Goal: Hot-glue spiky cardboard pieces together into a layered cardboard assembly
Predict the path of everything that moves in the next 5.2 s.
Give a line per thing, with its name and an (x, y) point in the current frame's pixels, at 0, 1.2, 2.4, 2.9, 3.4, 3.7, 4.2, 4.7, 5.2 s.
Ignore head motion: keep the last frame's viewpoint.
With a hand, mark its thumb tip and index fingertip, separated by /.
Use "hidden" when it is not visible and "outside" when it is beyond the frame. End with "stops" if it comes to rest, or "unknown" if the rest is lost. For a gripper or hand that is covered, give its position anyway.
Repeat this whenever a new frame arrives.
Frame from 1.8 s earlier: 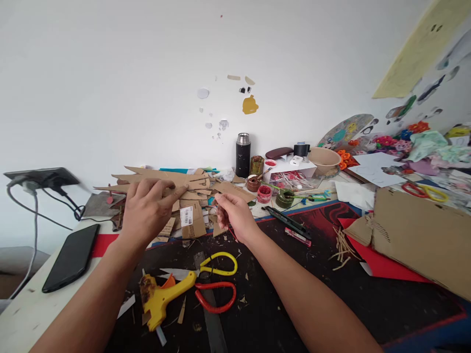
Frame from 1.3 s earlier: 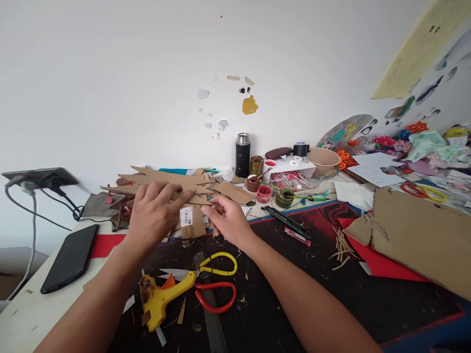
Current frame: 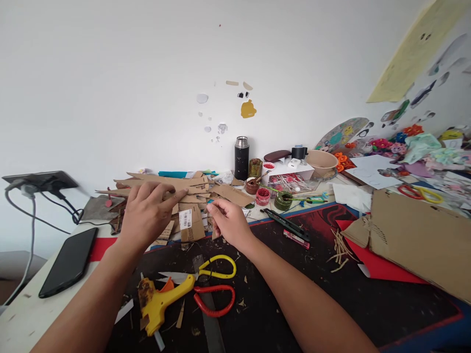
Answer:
spiky cardboard piece: (161, 186) (161, 183) (161, 183) (164, 184) (164, 184) (169, 189) (183, 209) (191, 218) (187, 218)
left hand: (169, 199)/(191, 188) (172, 203)/(193, 191) (171, 200)/(189, 191) (175, 204)/(193, 194) (173, 203)/(191, 195) (169, 191)/(176, 185) (176, 190)/(177, 182) (184, 197)/(186, 190) (164, 185)/(168, 185)
right hand: (204, 204)/(206, 213) (204, 202)/(212, 216) (205, 199)/(213, 217) (202, 203)/(211, 217) (202, 206)/(210, 217) (203, 203)/(210, 216) (207, 199)/(211, 211) (196, 222)/(204, 228) (192, 228)/(202, 233)

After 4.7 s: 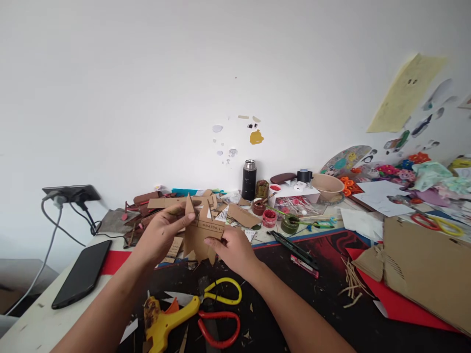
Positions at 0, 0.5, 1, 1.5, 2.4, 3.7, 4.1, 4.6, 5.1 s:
spiky cardboard piece: (201, 235) (197, 236) (196, 237) (195, 237) (194, 232) (178, 219) (174, 221) stops
left hand: (198, 215)/(199, 209) (183, 204)/(184, 204) (180, 201)/(179, 206) (178, 202)/(176, 207) (176, 205)/(175, 211) (189, 232)/(214, 220) (187, 229)/(210, 219) stops
right hand: (204, 240)/(212, 247) (200, 246)/(209, 252) (198, 247)/(205, 250) (197, 250)/(210, 254) (200, 247)/(209, 247) (204, 233)/(209, 240) (210, 226)/(213, 239) (215, 220)/(215, 233) (214, 220)/(215, 236)

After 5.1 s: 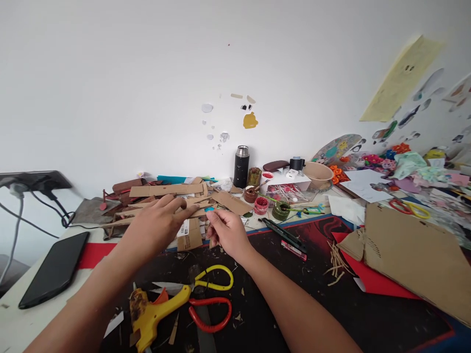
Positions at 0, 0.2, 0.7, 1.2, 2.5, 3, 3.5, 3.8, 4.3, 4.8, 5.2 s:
spiky cardboard piece: (160, 210) (161, 208) (177, 217) (191, 220) (180, 225) (177, 231) (176, 232) (176, 233) (173, 237) stops
left hand: (176, 216)/(197, 209) (178, 211)/(193, 203) (169, 195)/(176, 188) (184, 202)/(184, 197) (151, 181)/(156, 188) (142, 180)/(147, 186) (138, 174)/(146, 184) (147, 178)/(146, 188) (144, 180)/(145, 188) (147, 179)/(144, 191) (149, 178)/(153, 187)
right hand: (205, 210)/(206, 225) (208, 207)/(205, 221) (203, 212)/(204, 227) (187, 236)/(200, 243) (183, 245)/(196, 246) (179, 250)/(194, 256) (179, 250)/(196, 257) (180, 247)/(204, 257) stops

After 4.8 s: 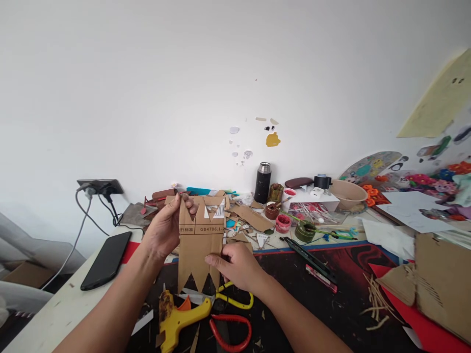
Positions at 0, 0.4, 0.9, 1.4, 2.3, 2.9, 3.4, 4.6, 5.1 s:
spiky cardboard piece: (200, 245) (201, 245) (203, 239) (200, 239) (198, 245) (198, 246) (201, 245) (199, 209) (197, 204)
left hand: (184, 190)/(181, 201) (186, 190)/(187, 198) (189, 195)/(188, 197) (179, 188)/(180, 198) (180, 189)/(177, 198) (180, 189)/(177, 198) (184, 188)/(195, 193) (201, 220)/(218, 210) (206, 221)/(222, 211)
right hand: (203, 259)/(222, 272) (203, 257)/(224, 270) (208, 254)/(226, 263) (206, 255)/(230, 263) (203, 252)/(220, 265) (203, 252)/(219, 264) (206, 247)/(221, 259) (231, 220)/(227, 234) (235, 217)/(234, 239)

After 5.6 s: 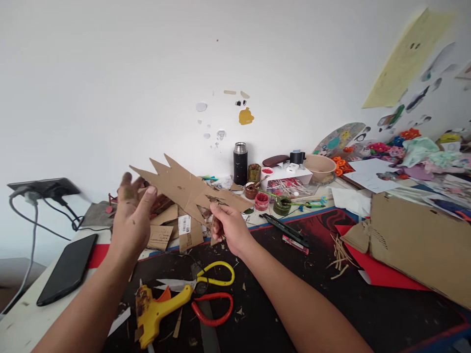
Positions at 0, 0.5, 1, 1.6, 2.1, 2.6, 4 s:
spiky cardboard piece: (180, 187) (171, 194) (169, 196) (156, 193) (145, 191) (140, 189) hidden
yellow hot glue gun: (155, 310) (155, 310) (155, 310) (155, 310) (151, 316) (152, 315) (189, 225)
left hand: (156, 184)/(137, 165) (177, 198)/(173, 194) (172, 200)/(167, 193) unknown
right hand: (208, 201)/(215, 219) (203, 207)/(204, 222) (202, 207)/(203, 221) (170, 259)/(181, 260) (151, 339)/(170, 293) (159, 334)/(167, 298) (188, 223)/(194, 237)

